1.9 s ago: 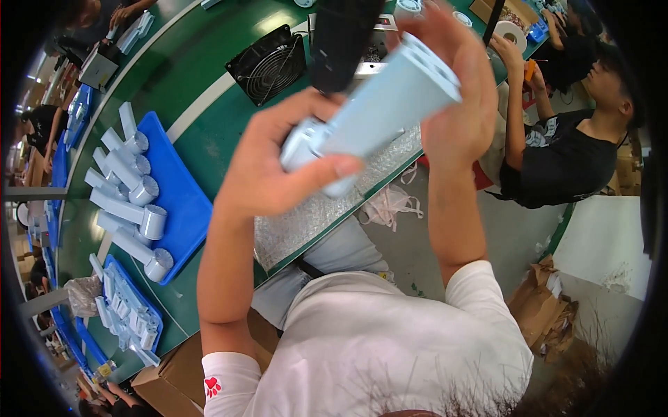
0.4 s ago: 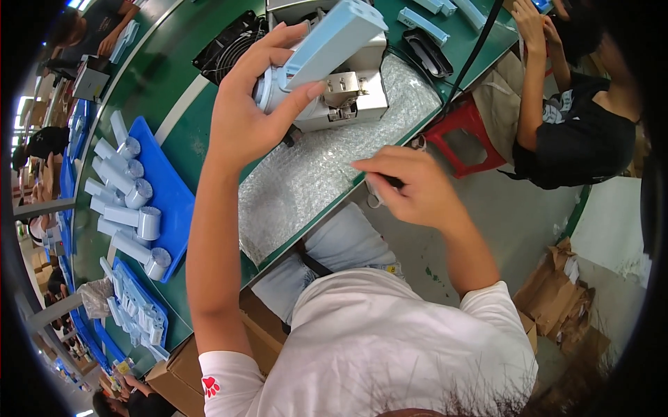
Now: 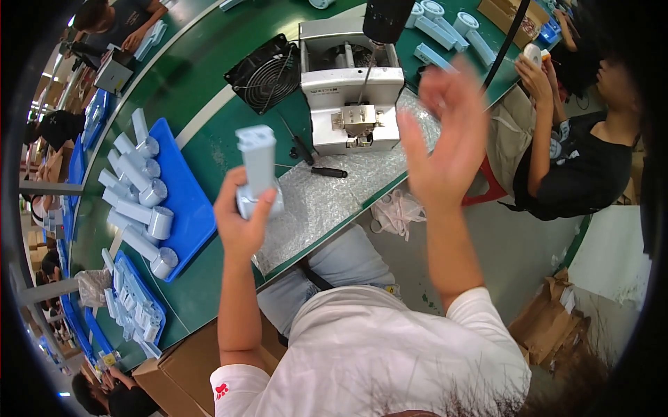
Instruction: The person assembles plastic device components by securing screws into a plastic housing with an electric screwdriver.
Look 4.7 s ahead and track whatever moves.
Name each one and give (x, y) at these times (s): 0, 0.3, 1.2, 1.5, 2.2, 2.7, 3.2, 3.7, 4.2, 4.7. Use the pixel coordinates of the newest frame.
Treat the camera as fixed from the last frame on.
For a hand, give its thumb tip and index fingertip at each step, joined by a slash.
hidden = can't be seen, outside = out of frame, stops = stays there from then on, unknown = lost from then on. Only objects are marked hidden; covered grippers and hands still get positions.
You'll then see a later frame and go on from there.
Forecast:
black electric screwdriver: (386, 19) (547, 62) (308, 112) (309, 107) (333, 97) outside (344, 100) (322, 126) (360, 112) outside
light blue plastic housing: (258, 175) (275, 201) (291, 211) (293, 216) (289, 211) (277, 199) (291, 209) (293, 212) (289, 208) (282, 204)
left hand: (273, 192)/(259, 178) (294, 214)/(280, 204) (311, 221)/(293, 206) (311, 222)/(293, 206) (312, 223)/(294, 206) (295, 214)/(279, 200) (308, 219)/(289, 200) (309, 221)/(289, 202) (303, 218)/(286, 200) (300, 215)/(283, 200)

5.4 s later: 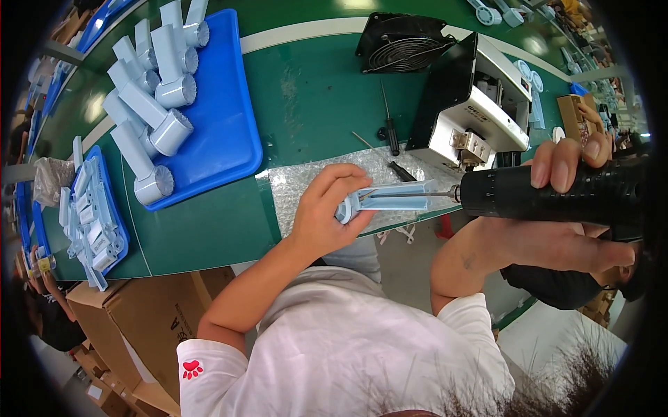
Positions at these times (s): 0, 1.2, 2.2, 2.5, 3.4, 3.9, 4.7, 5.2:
black electric screwdriver: (551, 193) (595, 207) (618, 147) (593, 218) (544, 187) (617, 188) (607, 154) (580, 205)
light blue plastic housing: (380, 200) outside outside stops
light blue plastic housing: (143, 169) (143, 169) (171, 187) (376, 178) (385, 197) (372, 184) (377, 189) (379, 191)
left hand: (369, 208)/(367, 183) (301, 0)/outside (192, 192)/(178, 170) (368, 192)/(354, 171) (379, 205)/(370, 180) (371, 198)/(362, 173) (371, 198)/(364, 178) (373, 199)/(367, 178)
right hand: (624, 279)/(605, 148) (635, 242)/(639, 145) (645, 189)/(622, 118) unknown

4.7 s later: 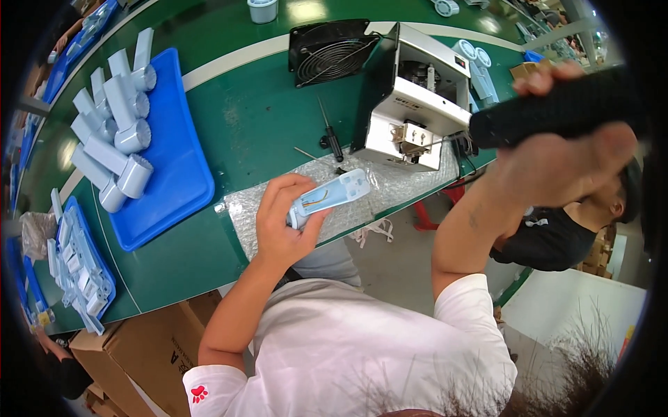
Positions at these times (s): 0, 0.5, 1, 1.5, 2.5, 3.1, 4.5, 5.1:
black electric screwdriver: (553, 109) (532, 172) (483, 166) (480, 172) (568, 99) (515, 197) (474, 201) (585, 214)
light blue plastic housing: (326, 198) (327, 200) (335, 203) (338, 205) hidden (338, 204) (340, 208) (224, 132)
right hand: (631, 161)/(571, 66) (628, 209)/(578, 108) (604, 244)/(558, 119) (594, 254)/(540, 122) (626, 140)/(593, 72) (617, 289)/(590, 150) (574, 309)/(557, 164) (623, 237)/(631, 135)

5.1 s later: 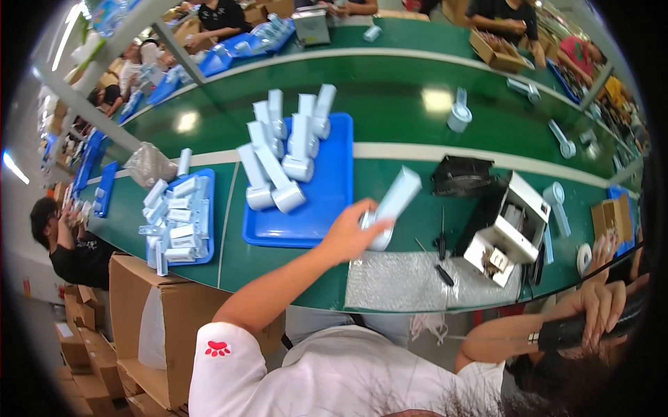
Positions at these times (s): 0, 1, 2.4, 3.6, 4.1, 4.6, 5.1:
black electric screwdriver: (587, 326) (591, 238) (520, 278) (548, 309) (530, 284) (523, 303) (592, 249)
light blue plastic housing: (389, 208) (449, 115) stops
light blue plastic housing: (280, 182) (286, 184) (431, 285) (430, 284) (433, 288) (434, 288) (419, 279)
left hand: (394, 222)/(387, 215) (296, 198)/(275, 179) (422, 292)/(423, 272) (421, 289)/(426, 271) (420, 292)/(426, 274) (422, 293)/(427, 274) (417, 288)/(409, 270)
right hand: (610, 343)/(639, 265) (607, 242)/(626, 215) (572, 341)/(562, 252) (602, 344)/(594, 267) (581, 345)/(570, 250) (564, 361)/(572, 277) (616, 265)/(618, 224)

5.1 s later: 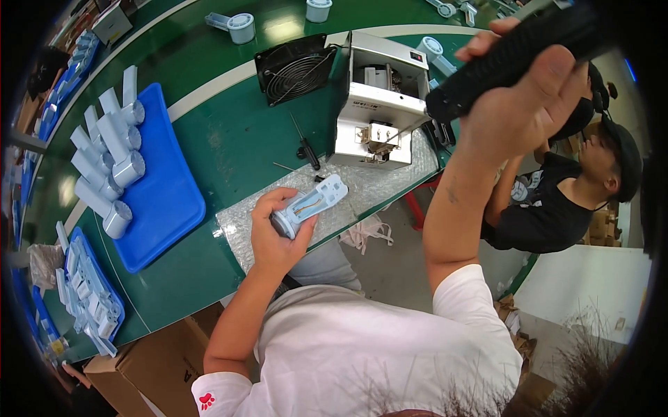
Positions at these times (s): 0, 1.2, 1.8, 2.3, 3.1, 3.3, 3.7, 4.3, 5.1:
black electric screwdriver: (511, 63) (422, 169) (500, 141) (524, 136) (504, 56) (507, 113) (452, 133) (449, 143) (471, 165)
light blue plastic housing: (308, 206) (326, 213) (317, 209) (188, 42) stops
light blue plastic housing: (105, 208) (105, 208) (105, 208) (105, 208) (266, 198) (316, 203) (324, 205) (332, 206) (322, 204)
left hand: (310, 218)/(283, 205) (315, 229)/(308, 223) (304, 230)/(294, 215) (137, 122)/(105, 119) (268, 214)/(247, 196) (315, 212)/(298, 196) (322, 216)/(304, 197) stops
right hand: (570, 70)/(535, 23) (562, 298)/(446, 148) (593, 198)/(532, 66) (582, 168)/(539, 60) (537, 71)/(527, 27) (575, 148)/(506, 60) (575, 201)/(488, 61) (568, 191)/(497, 74) (591, 216)/(539, 55)

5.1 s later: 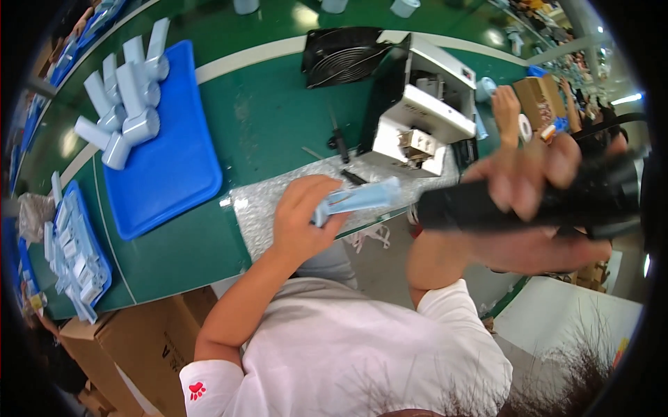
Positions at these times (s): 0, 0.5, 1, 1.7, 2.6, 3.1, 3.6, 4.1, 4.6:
black electric screwdriver: (527, 203) (570, 125) (526, 163) (511, 193) (556, 159) (533, 170) (515, 162) (520, 122) (561, 154)
light blue plastic housing: (353, 200) (344, 189) (353, 198) (356, 204) (343, 193) (356, 196) (356, 200) (346, 188) (224, 0)
left hand: (349, 209)/(338, 188) (337, 203)/(326, 183) (346, 209)/(338, 189) (343, 211)/(337, 190) (341, 205)/(330, 187) (346, 207)/(338, 188) (348, 211)/(337, 192) (341, 207)/(329, 185) (233, 7)/(221, 10)
right hand: (606, 271)/(608, 133) (610, 158)/(585, 95) (609, 257)/(584, 110) (589, 245)/(534, 121) (604, 199)/(561, 111) (594, 267)/(547, 113) (591, 228)/(526, 107) (591, 197)/(501, 89) (612, 199)/(585, 105)

